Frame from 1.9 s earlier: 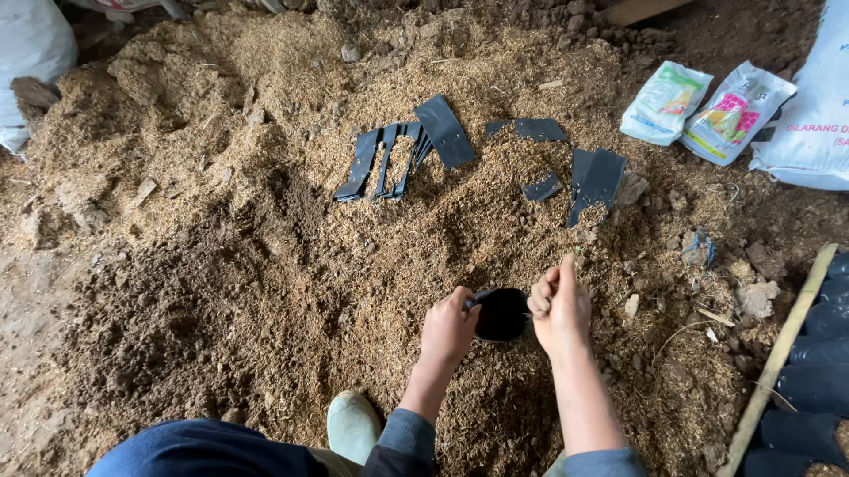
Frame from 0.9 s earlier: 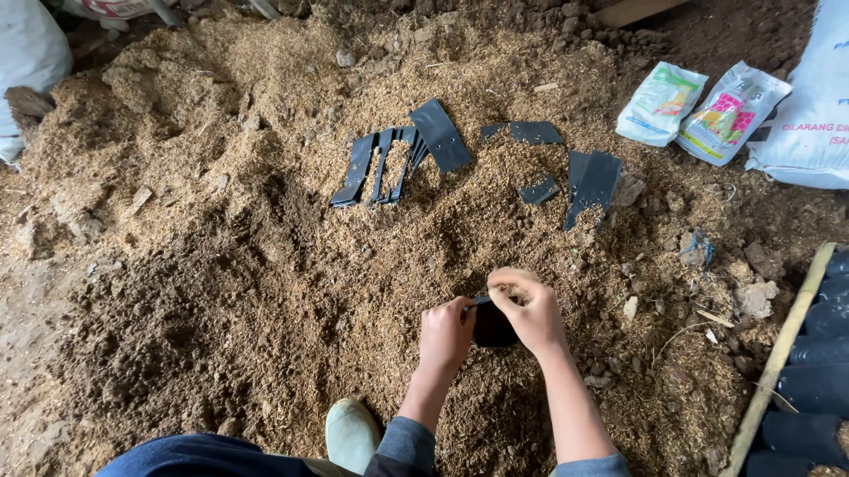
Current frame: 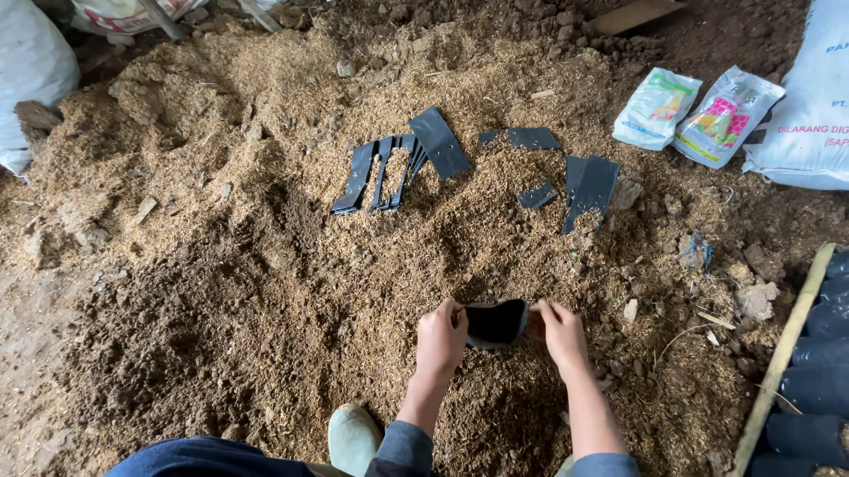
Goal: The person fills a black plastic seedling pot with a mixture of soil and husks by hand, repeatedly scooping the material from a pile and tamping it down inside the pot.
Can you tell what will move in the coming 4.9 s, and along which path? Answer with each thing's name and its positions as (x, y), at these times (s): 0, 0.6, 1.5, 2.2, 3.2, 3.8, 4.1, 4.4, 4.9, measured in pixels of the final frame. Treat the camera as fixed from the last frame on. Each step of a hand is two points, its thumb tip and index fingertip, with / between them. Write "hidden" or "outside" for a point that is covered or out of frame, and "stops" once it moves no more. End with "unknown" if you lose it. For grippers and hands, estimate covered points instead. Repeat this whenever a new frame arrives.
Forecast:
left hand: (464, 317)/(464, 319) (441, 329)/(424, 301) (444, 335)/(434, 317) (429, 278)/(434, 286) (500, 320)/(507, 306) (514, 314)/(515, 292) (435, 288)/(443, 277) (441, 293)/(434, 271) (443, 312)/(433, 295)
right hand: (540, 306)/(530, 315) (516, 320)/(523, 312) (513, 325)/(512, 320) (511, 325)/(516, 321) (513, 326)/(514, 319) (514, 323)/(517, 319) (513, 321)/(516, 320) (514, 324)/(513, 330) (510, 323)/(509, 324)

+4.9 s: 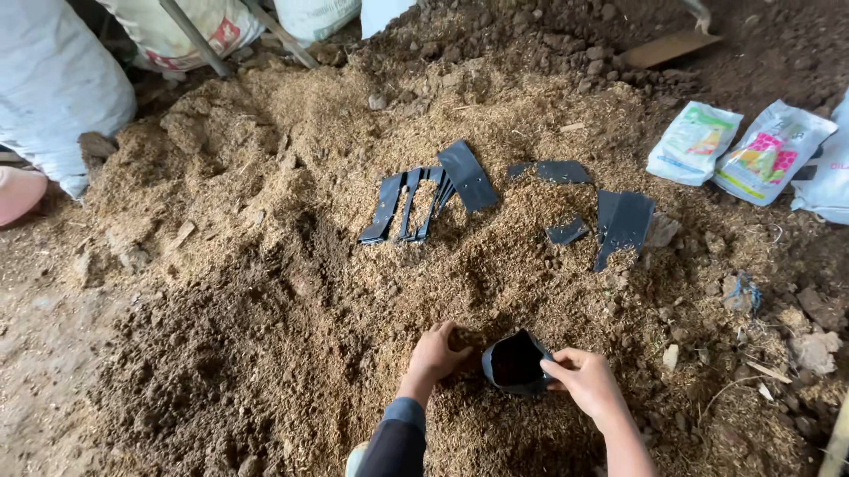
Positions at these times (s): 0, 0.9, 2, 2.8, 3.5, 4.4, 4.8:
left hand: (470, 350)/(460, 331) (437, 326)/(435, 309) (450, 332)/(445, 315) (448, 325)/(444, 300) (469, 340)/(453, 316) (480, 300)/(483, 322) (526, 321)/(526, 333)

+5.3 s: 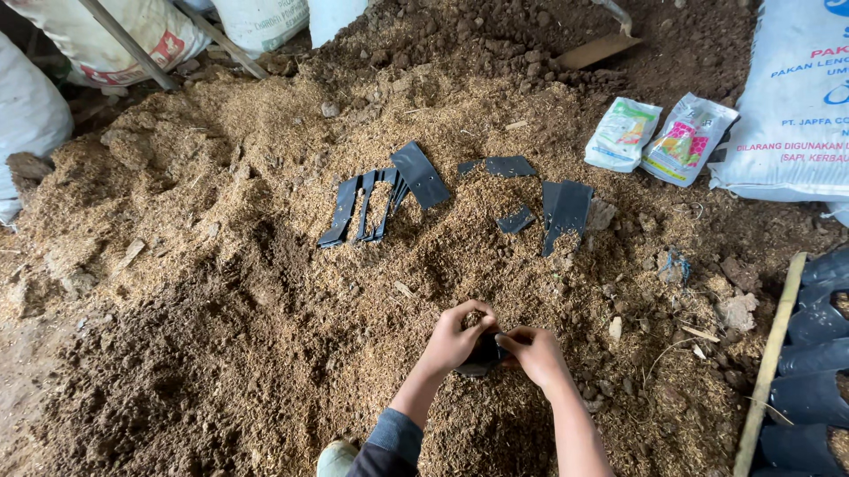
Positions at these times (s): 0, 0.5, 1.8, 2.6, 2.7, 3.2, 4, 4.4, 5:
left hand: (494, 318)/(495, 318) (491, 315)/(492, 317) (453, 346)/(445, 355) (438, 349)/(419, 321) (439, 353)/(417, 327) (422, 326)/(422, 319) (443, 367)/(424, 325) (426, 331)/(417, 324) (434, 297)/(431, 314)

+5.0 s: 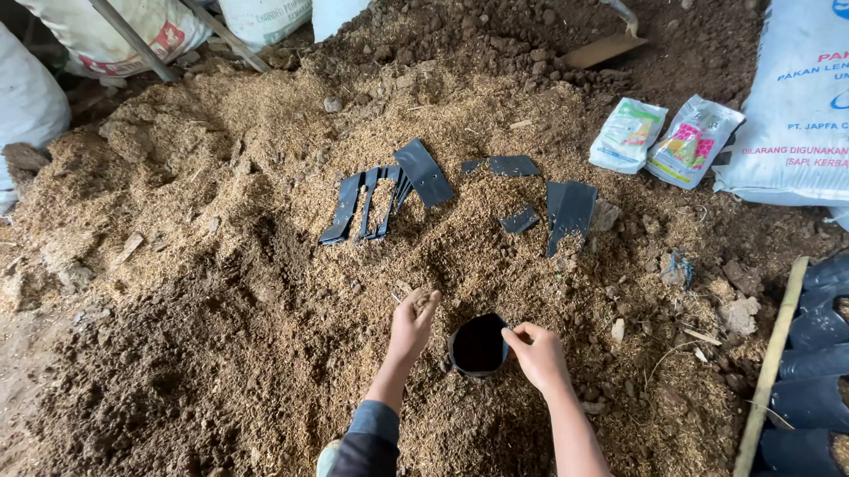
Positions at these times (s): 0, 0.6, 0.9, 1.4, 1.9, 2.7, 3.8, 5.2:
left hand: (437, 298)/(434, 314) (494, 325)/(499, 322) (485, 331)/(495, 329) (481, 342)/(488, 328) (497, 339)/(502, 323) (456, 346)/(450, 343) (429, 316)/(427, 286) (400, 339)/(378, 328)

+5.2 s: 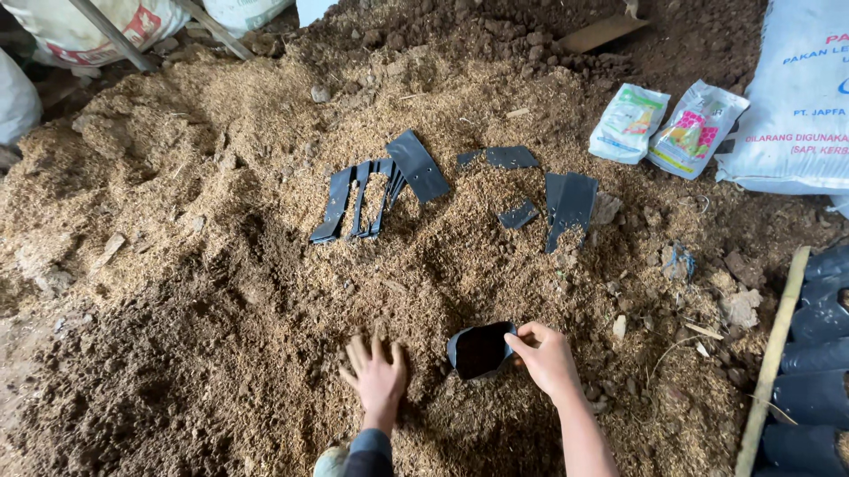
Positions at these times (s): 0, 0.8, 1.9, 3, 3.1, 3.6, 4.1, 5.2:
left hand: (397, 343)/(373, 331) (438, 350)/(428, 316) (445, 299)/(448, 318) (505, 335)/(509, 328) (506, 333)/(510, 327) (488, 312)/(486, 304) (456, 352)/(443, 347) (459, 344)/(453, 346)

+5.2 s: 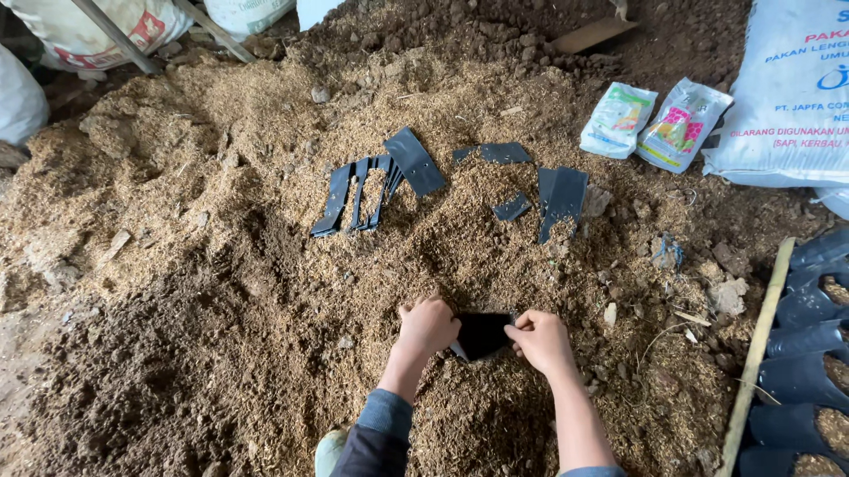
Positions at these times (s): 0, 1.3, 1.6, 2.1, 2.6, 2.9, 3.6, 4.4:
left hand: (454, 327)/(449, 330) (457, 325)/(451, 334) (465, 319)/(452, 341) (433, 325)/(431, 302) (424, 339)/(434, 318) (415, 338)/(430, 320) (396, 318)/(385, 301) (419, 332)/(415, 313)

